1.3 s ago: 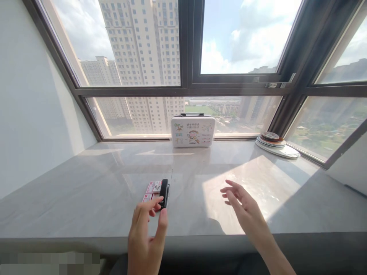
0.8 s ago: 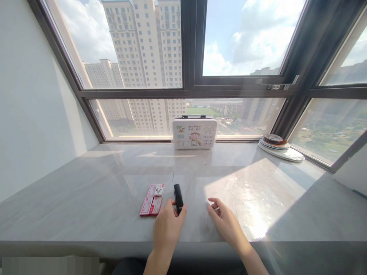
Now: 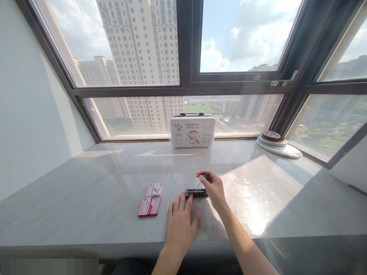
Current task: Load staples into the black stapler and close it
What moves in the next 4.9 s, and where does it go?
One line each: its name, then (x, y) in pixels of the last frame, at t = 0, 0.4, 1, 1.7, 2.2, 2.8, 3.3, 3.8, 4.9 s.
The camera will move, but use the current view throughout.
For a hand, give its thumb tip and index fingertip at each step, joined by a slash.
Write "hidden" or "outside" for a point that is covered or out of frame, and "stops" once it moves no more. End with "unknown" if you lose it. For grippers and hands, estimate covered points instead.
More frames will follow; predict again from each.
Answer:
black stapler: (197, 192) (206, 191) (206, 191) (206, 191) (206, 191) (206, 191) (201, 185) (201, 198) (207, 197)
red and white staple box: (154, 205) (154, 205) (198, 216) (201, 212) (206, 211) stops
left hand: (196, 212)/(194, 195) (179, 207)/(177, 195) (195, 223)/(200, 208) (198, 220)/(200, 203) (198, 220)/(199, 203) (198, 206)/(200, 207) (191, 191)/(185, 178) (195, 204)/(192, 186) (195, 207)/(192, 191)
right hand: (202, 177)/(200, 175) (238, 193)/(236, 189) (205, 207)/(209, 220) (207, 212)/(205, 215) (217, 209)/(215, 210) (213, 218)/(209, 213) (204, 191)/(203, 190) (201, 195)/(200, 194) (217, 188)/(215, 188)

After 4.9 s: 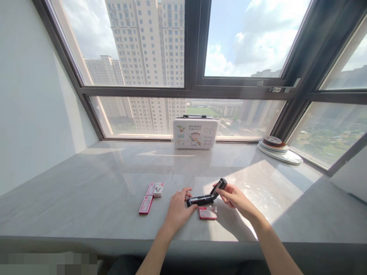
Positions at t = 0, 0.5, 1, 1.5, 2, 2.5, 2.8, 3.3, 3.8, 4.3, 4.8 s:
black stapler: (208, 198) (197, 198) (219, 198) (205, 206) stops
red and white staple box: (208, 212) (208, 212) (199, 209) (198, 214) (197, 214) (197, 214) (197, 214) hidden hidden hidden hidden
red and white staple box: (146, 204) (146, 204) (146, 204) (146, 204) (155, 211) (167, 220) (190, 210) (198, 212) (199, 212) (200, 217) (200, 217)
red and white staple box: (150, 189) (150, 189) (150, 189) (150, 189) (150, 189) (150, 189) (150, 189) (150, 189) (150, 189) (150, 190) (160, 217)
left hand: (195, 207)/(193, 191) (192, 204)/(190, 188) (194, 216)/(209, 205) (193, 224)/(196, 197) (163, 199)/(160, 194) (165, 232)/(167, 208) (186, 221)/(189, 203) (200, 230)/(200, 203) (201, 231)/(200, 201) (151, 193)/(153, 184) (161, 223)/(160, 209)
right hand: (218, 189)/(215, 189) (203, 200)/(204, 198) (218, 196)/(224, 199) (207, 205)/(210, 211) (213, 200)/(213, 206) (208, 207)/(209, 204) (207, 208)/(208, 207) (207, 208)/(209, 212) (207, 209)/(209, 212) (209, 206)/(212, 207) (204, 222)/(208, 203)

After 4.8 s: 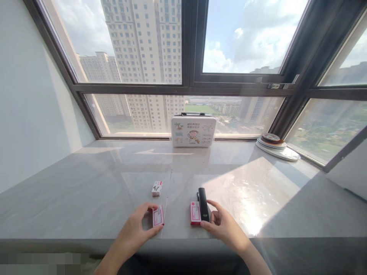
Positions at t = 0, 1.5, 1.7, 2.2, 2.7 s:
black stapler: (203, 204) (203, 204) (203, 203) (202, 202) (244, 192)
red and white staple box: (196, 212) (196, 212) (196, 212) (196, 212) (242, 207)
red and white staple box: (158, 216) (195, 208) (195, 208) (195, 208) (238, 198)
small white staple box: (157, 188) (177, 188) (187, 192) (193, 193) (233, 185)
left hand: (159, 223)/(158, 209) (174, 185)/(173, 193) (185, 189)/(183, 197) (194, 192)/(189, 209) (231, 184)/(231, 203)
right hand: (202, 221)/(207, 202) (201, 226)/(199, 204) (200, 225)/(199, 205) (199, 225)/(198, 206) (242, 210)/(241, 203)

